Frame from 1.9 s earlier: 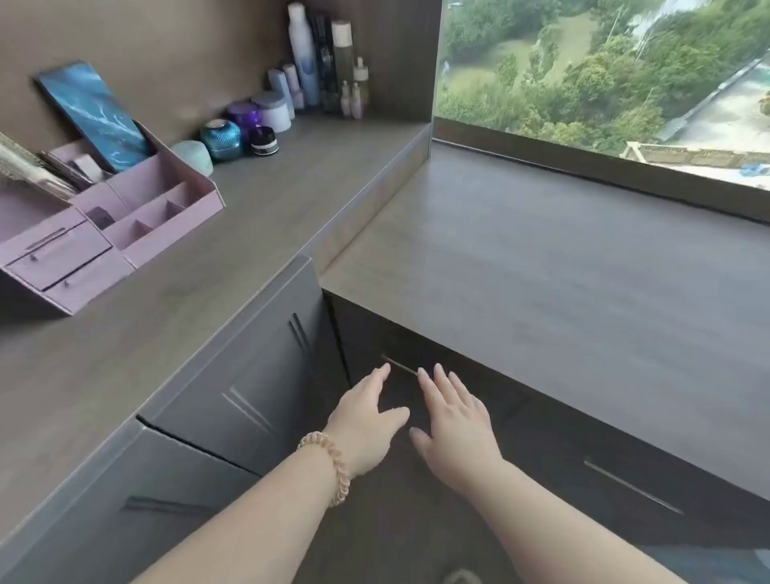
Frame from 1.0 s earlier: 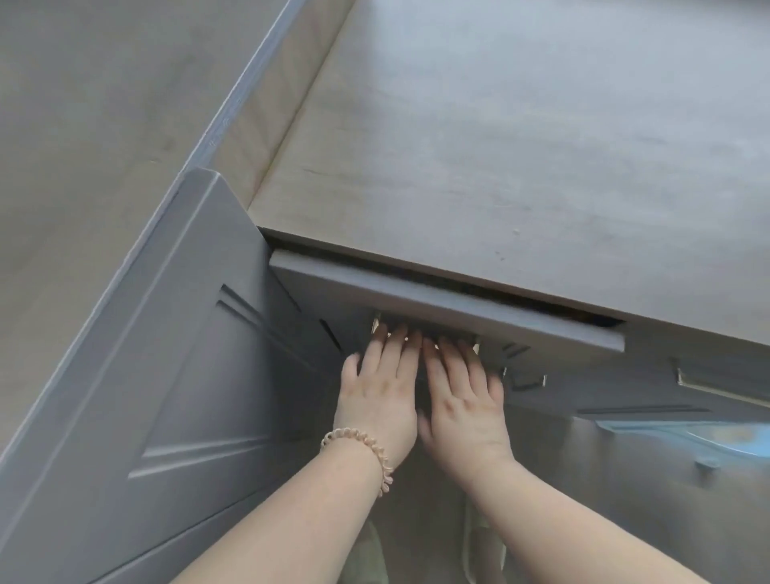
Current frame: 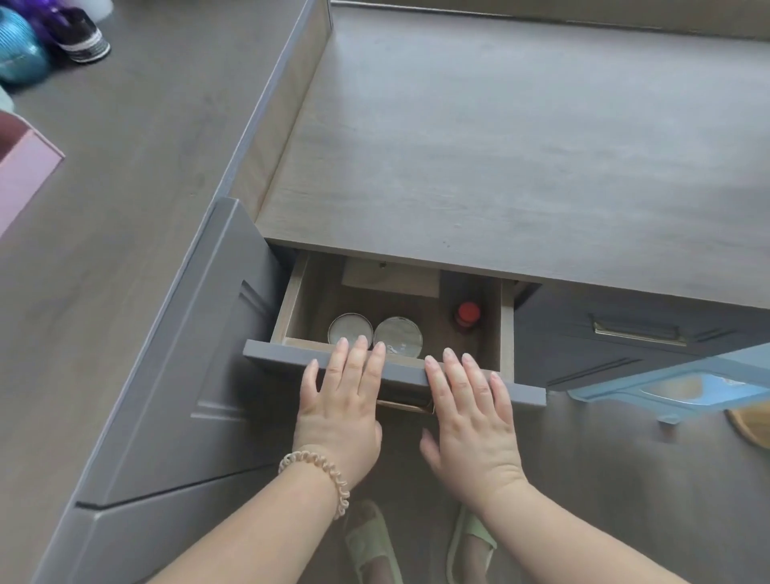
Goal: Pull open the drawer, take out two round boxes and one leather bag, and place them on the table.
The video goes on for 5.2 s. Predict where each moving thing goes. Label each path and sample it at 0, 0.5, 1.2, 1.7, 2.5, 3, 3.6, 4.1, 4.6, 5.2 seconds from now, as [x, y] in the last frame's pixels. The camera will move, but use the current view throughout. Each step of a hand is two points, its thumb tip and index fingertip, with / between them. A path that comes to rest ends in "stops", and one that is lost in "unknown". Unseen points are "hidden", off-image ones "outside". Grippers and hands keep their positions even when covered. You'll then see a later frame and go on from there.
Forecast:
wooden drawer with grey front: [399, 337] [392, 368] stops
round silver compact: [350, 332] [350, 332] [350, 332] [341, 403] [394, 325] [698, 205] outside outside stops
round clear-lidded compact: [398, 338] [398, 338] [398, 338] [384, 410] [459, 342] [769, 240] outside stops
left hand: [365, 434]/[371, 356] [345, 529]/[356, 423] [360, 377]/[365, 320] [349, 415]/[348, 366] [412, 349]/[398, 292] [725, 234]/[725, 152] outside outside outside [519, 291]/[491, 247]
right hand: [429, 441]/[434, 364] [452, 548]/[427, 443] [413, 421]/[389, 369] [401, 432]/[371, 391] [463, 380]/[449, 319] [750, 283]/outside outside outside outside [562, 314]/[553, 257]

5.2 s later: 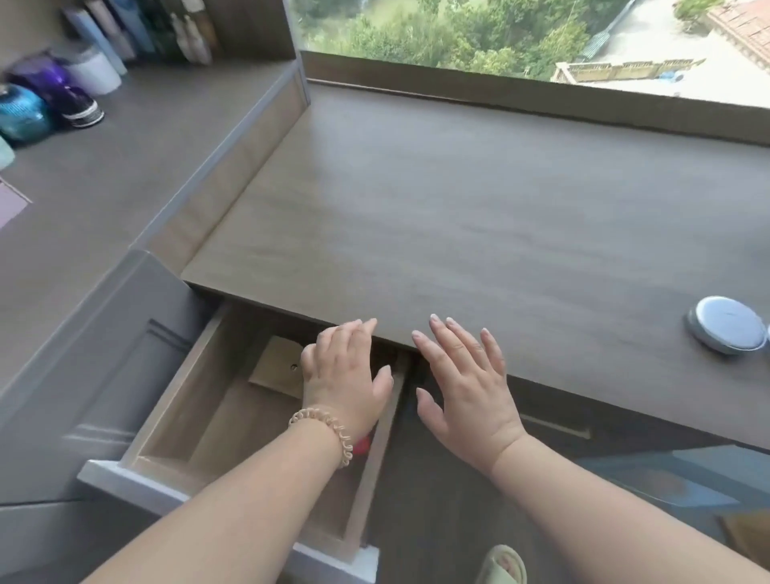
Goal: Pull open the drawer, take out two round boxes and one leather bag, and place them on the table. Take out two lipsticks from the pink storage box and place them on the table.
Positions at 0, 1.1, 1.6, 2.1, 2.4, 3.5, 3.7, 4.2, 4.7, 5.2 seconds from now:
beige leather pouch: [289, 371] [293, 390] [279, 320] outside outside outside outside outside hidden hidden
left hand: [389, 363]/[372, 317] [288, 392]/[278, 357] [318, 388]/[272, 303] outside/[734, 245] outside outside outside [650, 363]/[633, 278] [61, 430]/outside outside
right hand: [422, 391]/[417, 335] [318, 404]/[311, 366] [323, 356]/[313, 313] outside outside outside outside [743, 354]/[721, 297] [155, 443]/[128, 388] outside

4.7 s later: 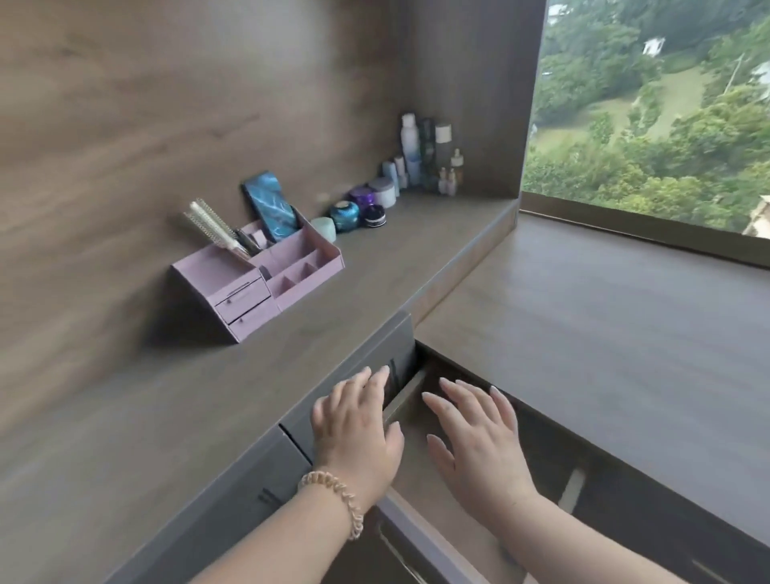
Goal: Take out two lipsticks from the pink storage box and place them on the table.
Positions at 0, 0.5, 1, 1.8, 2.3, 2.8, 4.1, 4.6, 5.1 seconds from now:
small pink organizer drawer: [254, 319] [254, 319] [253, 321] [258, 322] [262, 327] [270, 333] stops
black lipstick: hidden hidden hidden hidden [231, 309] [231, 309] hidden hidden [271, 303]
pink lipstick: hidden hidden hidden [254, 311] [254, 311] [254, 311] [271, 310] [294, 289] [298, 291]
left hand: [400, 409]/[385, 354] [286, 349]/[263, 309] [229, 336]/[212, 294] [249, 346]/[216, 295] [231, 331]/[214, 295] [233, 334]/[215, 296] unknown
right hand: [429, 441]/[427, 399] [297, 341]/[288, 317] [276, 310]/[271, 308] [281, 311]/[266, 308] [295, 326]/[277, 321] [303, 330]/[284, 326] [279, 306]/[281, 306] [304, 296]/[303, 296] [307, 300]/[307, 293]

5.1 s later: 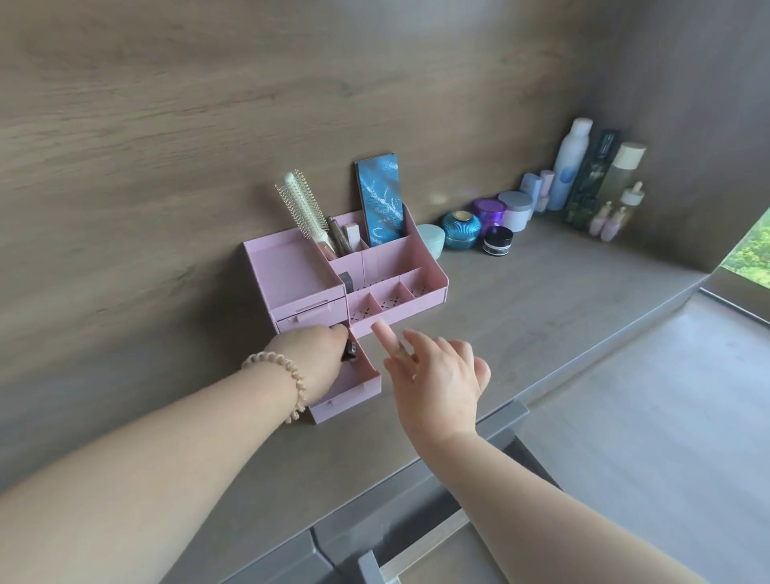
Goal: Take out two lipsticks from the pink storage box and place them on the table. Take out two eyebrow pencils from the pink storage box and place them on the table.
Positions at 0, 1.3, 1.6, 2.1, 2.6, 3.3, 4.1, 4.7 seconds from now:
black lipstick: [349, 348] outside outside outside outside stops
pink lipstick: [390, 342] hidden outside hidden outside hidden hidden hidden
left hand: [336, 350]/[337, 342] outside outside outside outside outside [348, 305]/[336, 252] [352, 285]/[322, 249]
right hand: [396, 353]/[398, 343] outside outside outside outside outside [391, 310]/[386, 285] [331, 233]/[338, 222]

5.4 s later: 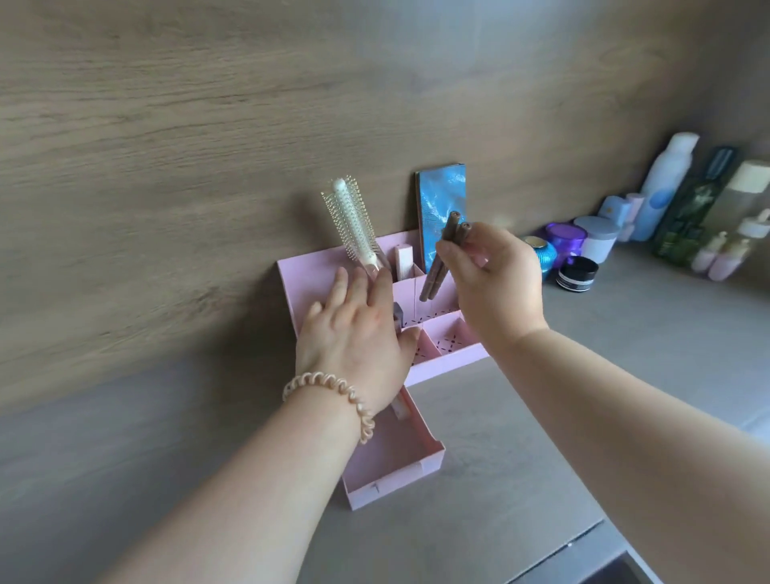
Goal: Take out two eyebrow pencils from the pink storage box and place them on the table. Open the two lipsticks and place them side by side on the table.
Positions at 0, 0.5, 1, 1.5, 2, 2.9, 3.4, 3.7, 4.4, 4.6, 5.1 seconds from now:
dark brown eyebrow pencil: [439, 256] outside hidden hidden hidden hidden hidden hidden hidden hidden hidden
dark brown eyebrow pencil: [448, 261] outside hidden hidden hidden hidden hidden hidden hidden hidden hidden
left hand: [417, 321]/[384, 260] outside unknown
right hand: [444, 239]/[445, 249] outside unknown

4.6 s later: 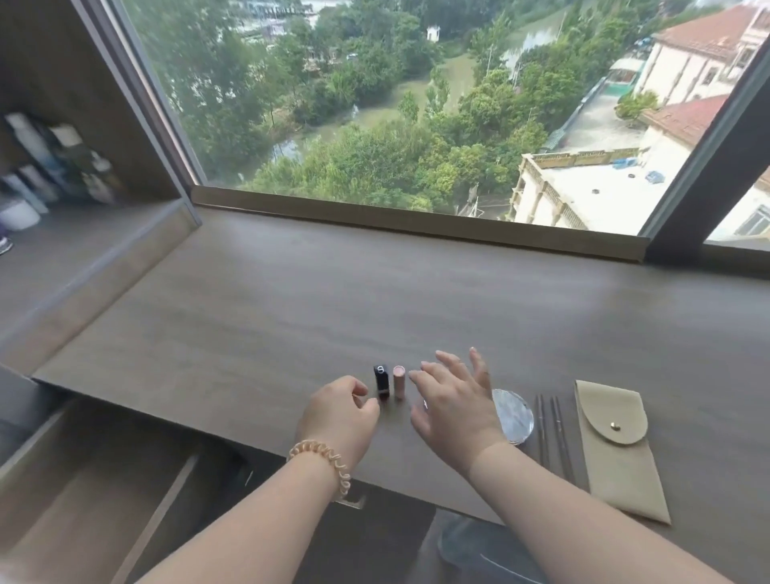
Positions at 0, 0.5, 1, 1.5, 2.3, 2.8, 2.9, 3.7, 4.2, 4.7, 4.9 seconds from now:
black lipstick: [381, 382] [378, 375] [402, 336] [430, 336] [486, 398] [452, 333] [445, 334] [437, 339] [428, 346] [377, 348] [359, 355]
black square lipstick cap: hidden hidden hidden [423, 300] [318, 204] [410, 317] [403, 316] [399, 313] [394, 323] [347, 334] [334, 346]
left hand: [370, 394]/[368, 391] [339, 380]/[338, 362] [409, 343]/[407, 331] [445, 310]/[434, 317] [330, 188]/[330, 200] [462, 333]/[439, 322] [458, 326]/[440, 318] [448, 320]/[444, 317] [443, 334]/[429, 329] [385, 340]/[378, 333] [367, 351]/[360, 343]
right hand: [414, 414]/[414, 389] [372, 369]/[383, 356] [390, 336]/[405, 322] [410, 350]/[422, 340] [468, 424]/[477, 412] [433, 355]/[446, 340] [431, 355]/[442, 343] [431, 357]/[431, 340] [412, 356]/[415, 350] [387, 356]/[400, 334] [412, 357]/[417, 343]

